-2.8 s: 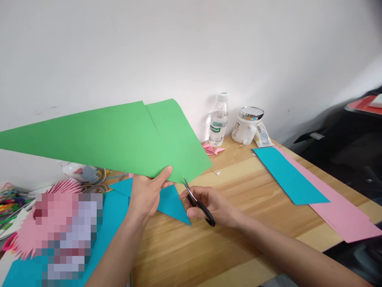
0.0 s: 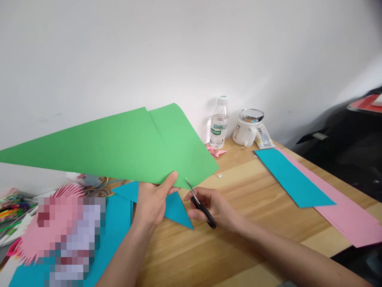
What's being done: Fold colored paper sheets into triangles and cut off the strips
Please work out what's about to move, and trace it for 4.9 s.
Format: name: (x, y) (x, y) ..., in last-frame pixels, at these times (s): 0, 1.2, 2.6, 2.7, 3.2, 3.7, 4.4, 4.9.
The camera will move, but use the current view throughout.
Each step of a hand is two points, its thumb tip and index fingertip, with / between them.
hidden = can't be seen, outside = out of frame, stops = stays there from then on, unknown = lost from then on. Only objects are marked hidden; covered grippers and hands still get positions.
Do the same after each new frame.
folded green paper sheet: (138, 147) (141, 147) (144, 149) stops
left hand: (180, 172)/(173, 164) (181, 174)/(175, 164) (185, 175)/(180, 168) (186, 176)/(181, 170) (185, 174)/(180, 166) (187, 177)/(180, 166) stops
right hand: (187, 218)/(188, 204) (187, 217)/(188, 204) (188, 221)/(191, 196) (189, 223)/(192, 196) (190, 221)/(195, 204) (187, 217)/(196, 205) (187, 216)/(200, 205) (186, 213)/(197, 203)

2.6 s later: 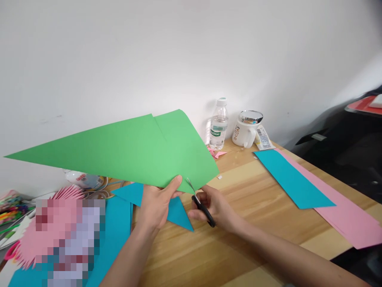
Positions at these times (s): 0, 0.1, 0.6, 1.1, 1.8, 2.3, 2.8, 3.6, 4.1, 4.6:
folded green paper sheet: (144, 151) (145, 152) (144, 151) (146, 152) (146, 152) (146, 153) (142, 154) (149, 155) (151, 158) (152, 157)
left hand: (185, 177)/(181, 170) (186, 178)/(181, 172) (186, 176)/(180, 168) (187, 179)/(180, 168) (187, 181)/(179, 165) (189, 180)/(181, 166) (172, 171)/(161, 156) (177, 172)/(167, 157) stops
right hand: (188, 223)/(191, 197) (190, 225)/(193, 198) (191, 223)/(195, 206) (188, 220)/(196, 207) (188, 218)/(200, 207) (187, 215)/(198, 205) (196, 223)/(197, 198) (196, 215)/(193, 203) (194, 211)/(198, 205) (195, 215)/(200, 207)

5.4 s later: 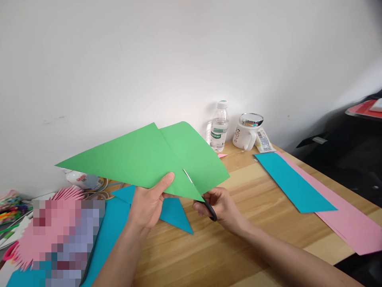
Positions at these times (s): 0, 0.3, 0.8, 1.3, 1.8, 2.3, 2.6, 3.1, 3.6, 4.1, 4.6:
folded green paper sheet: (153, 159) (157, 160) (157, 160) (157, 160) (157, 160) (157, 160) (157, 158) (124, 150) (154, 160) (155, 158) (166, 163)
black-handled scissors: (204, 201) (205, 200) (204, 197) (204, 196) (203, 195) (203, 195) (212, 204) (195, 199) (199, 200) (202, 200) (203, 195)
left hand: (174, 174)/(164, 157) (178, 177)/(170, 159) (179, 176)/(169, 158) (180, 175)/(171, 159) (179, 177)/(170, 160) (180, 177)/(172, 161) (171, 172)/(161, 155) (148, 165)/(130, 145) (159, 169)/(152, 155) (165, 170)/(153, 153) (175, 175)/(167, 158)
right hand: (192, 214)/(201, 209) (193, 216)/(190, 198) (194, 211)/(189, 193) (194, 209)/(189, 192) (193, 209)/(196, 200) (194, 208)/(195, 202) (196, 205)/(198, 199) (193, 214)/(192, 197) (196, 218)/(186, 186) (193, 218)/(190, 195) (195, 205)/(192, 192)

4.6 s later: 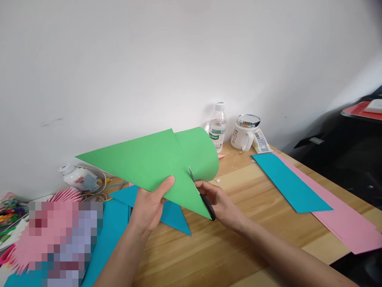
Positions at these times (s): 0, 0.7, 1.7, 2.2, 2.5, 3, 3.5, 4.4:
black-handled scissors: (201, 196) (201, 193) (196, 180) (195, 179) (195, 179) (195, 179) (195, 179) (199, 174)

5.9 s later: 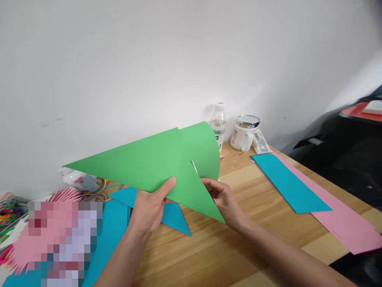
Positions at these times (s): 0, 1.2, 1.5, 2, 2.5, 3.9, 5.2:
folded green paper sheet: (169, 165) (176, 169) (178, 170) (178, 170) (178, 170) (183, 173) (184, 175)
black-handled scissors: (198, 175) (200, 172) (200, 171) (200, 170) (200, 170) (203, 166) (204, 166)
left hand: (179, 179)/(169, 163) (171, 175)/(160, 158) (172, 176)/(159, 158) (171, 176)/(160, 158) (172, 176)/(160, 158) (175, 176)/(165, 160) (176, 177)/(166, 161)
right hand: (196, 201)/(191, 187) (197, 201)/(192, 183) (197, 202)/(193, 183) (197, 199)/(193, 184) (198, 198)/(193, 184) (199, 195)/(194, 178) (199, 193)/(195, 177)

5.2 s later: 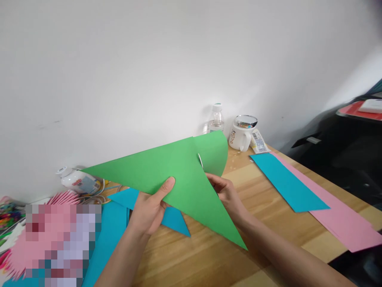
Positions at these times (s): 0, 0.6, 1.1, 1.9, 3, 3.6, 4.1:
folded green paper sheet: (183, 176) (182, 175) (181, 175) (186, 182) stops
left hand: (175, 178)/(164, 162) (174, 178)/(164, 164) (159, 172)/(149, 155) (164, 177)/(158, 160) (166, 179)/(157, 158) (166, 179)/(158, 159) (166, 179)/(159, 160)

